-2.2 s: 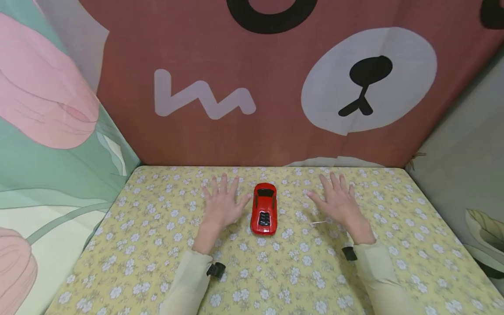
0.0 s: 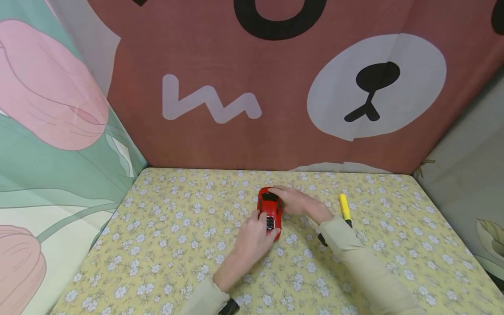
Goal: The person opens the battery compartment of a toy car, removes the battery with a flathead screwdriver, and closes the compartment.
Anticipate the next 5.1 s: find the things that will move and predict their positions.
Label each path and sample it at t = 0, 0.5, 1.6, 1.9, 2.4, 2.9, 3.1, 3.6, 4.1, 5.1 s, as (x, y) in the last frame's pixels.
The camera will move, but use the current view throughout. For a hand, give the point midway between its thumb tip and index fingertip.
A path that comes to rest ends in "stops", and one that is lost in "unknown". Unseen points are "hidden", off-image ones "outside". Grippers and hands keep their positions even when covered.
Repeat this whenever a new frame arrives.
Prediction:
red toy car: (269, 213) (270, 212) (269, 210) (269, 209) (272, 209) (276, 209) (278, 209) (279, 212) (281, 214) (286, 202)
left hand: (274, 225) (277, 225) (272, 221) (269, 219) (270, 220) (273, 217) (273, 216) (272, 214) (271, 214) (274, 198)
right hand: (275, 201) (275, 201) (277, 201) (277, 201) (282, 200) (290, 202) (292, 204) (289, 210) (292, 216) (301, 198)

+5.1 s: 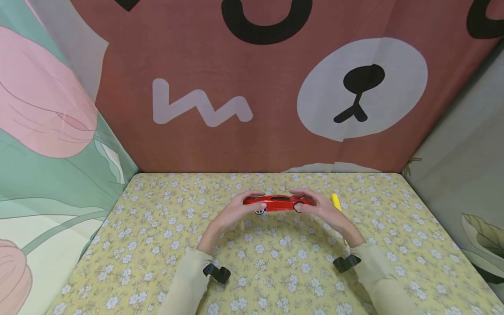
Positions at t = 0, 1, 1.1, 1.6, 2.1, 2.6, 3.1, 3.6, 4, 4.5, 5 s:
red toy car: (279, 204) (280, 197) (280, 197) (280, 196) (280, 193) stops
left hand: (268, 199) (263, 185) (265, 188) (263, 186) (264, 183) (262, 182) stops
right hand: (294, 199) (298, 189) (297, 191) (298, 186) (299, 182) stops

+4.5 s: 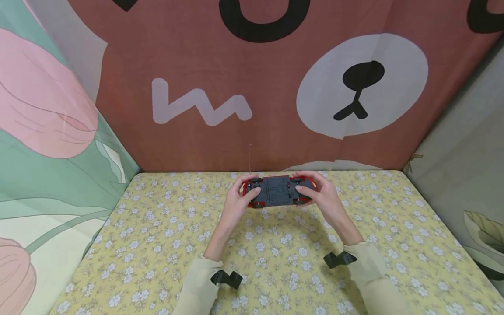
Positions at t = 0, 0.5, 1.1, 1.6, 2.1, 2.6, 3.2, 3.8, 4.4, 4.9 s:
right hand: (298, 180) (297, 180) (298, 180) (299, 181) (300, 181) (308, 177) (316, 174) (293, 195) (290, 200) (290, 199)

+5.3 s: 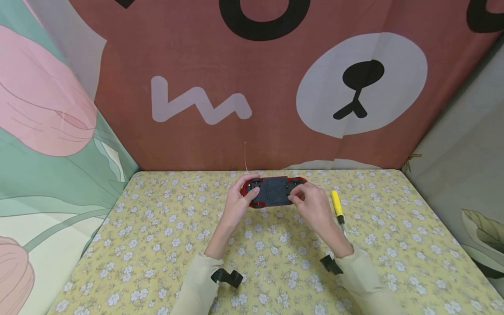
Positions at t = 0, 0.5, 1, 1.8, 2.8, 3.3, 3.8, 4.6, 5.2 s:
black battery cover: (276, 191) (277, 191) (277, 191) (281, 193) (301, 184) (309, 182) (316, 181) (321, 182) (314, 189)
right hand: (292, 198) (292, 199) (292, 195) (289, 188) (310, 176) (319, 173) (326, 172) (331, 173) (324, 180)

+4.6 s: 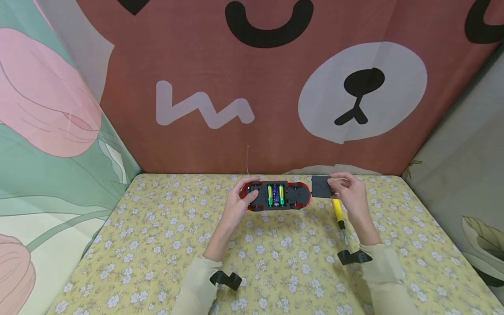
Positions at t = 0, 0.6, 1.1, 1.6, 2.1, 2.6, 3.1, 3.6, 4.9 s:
black battery cover: (321, 186) (315, 193) (312, 200) (310, 205) (310, 208) (311, 209) (311, 211) stops
right hand: (332, 177) (325, 185) (319, 192) (318, 198) (318, 201) (320, 202) (321, 204) (332, 198) (341, 207)

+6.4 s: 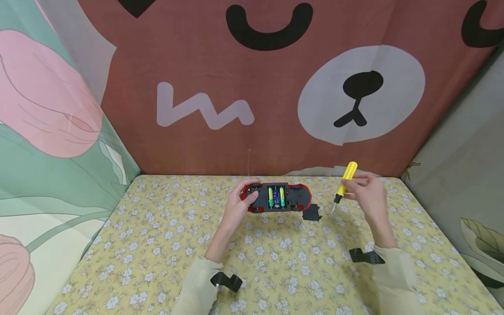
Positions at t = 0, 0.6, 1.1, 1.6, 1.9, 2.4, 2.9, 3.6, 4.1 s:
red toy car: (276, 197) (277, 198) (279, 199) (279, 199) (280, 200) (280, 201) (281, 203) (284, 205) (285, 206)
yellow-handled screwdriver: (342, 189) (337, 181) (316, 180) (303, 183) (301, 183) (298, 184) (299, 184) (307, 182) (311, 182)
left hand: (261, 186) (263, 188) (264, 188) (265, 189) (265, 189) (266, 189) (267, 191) stops
right hand: (350, 177) (346, 170) (329, 174) (315, 179) (313, 180) (309, 183) (306, 181) (316, 176) (320, 175)

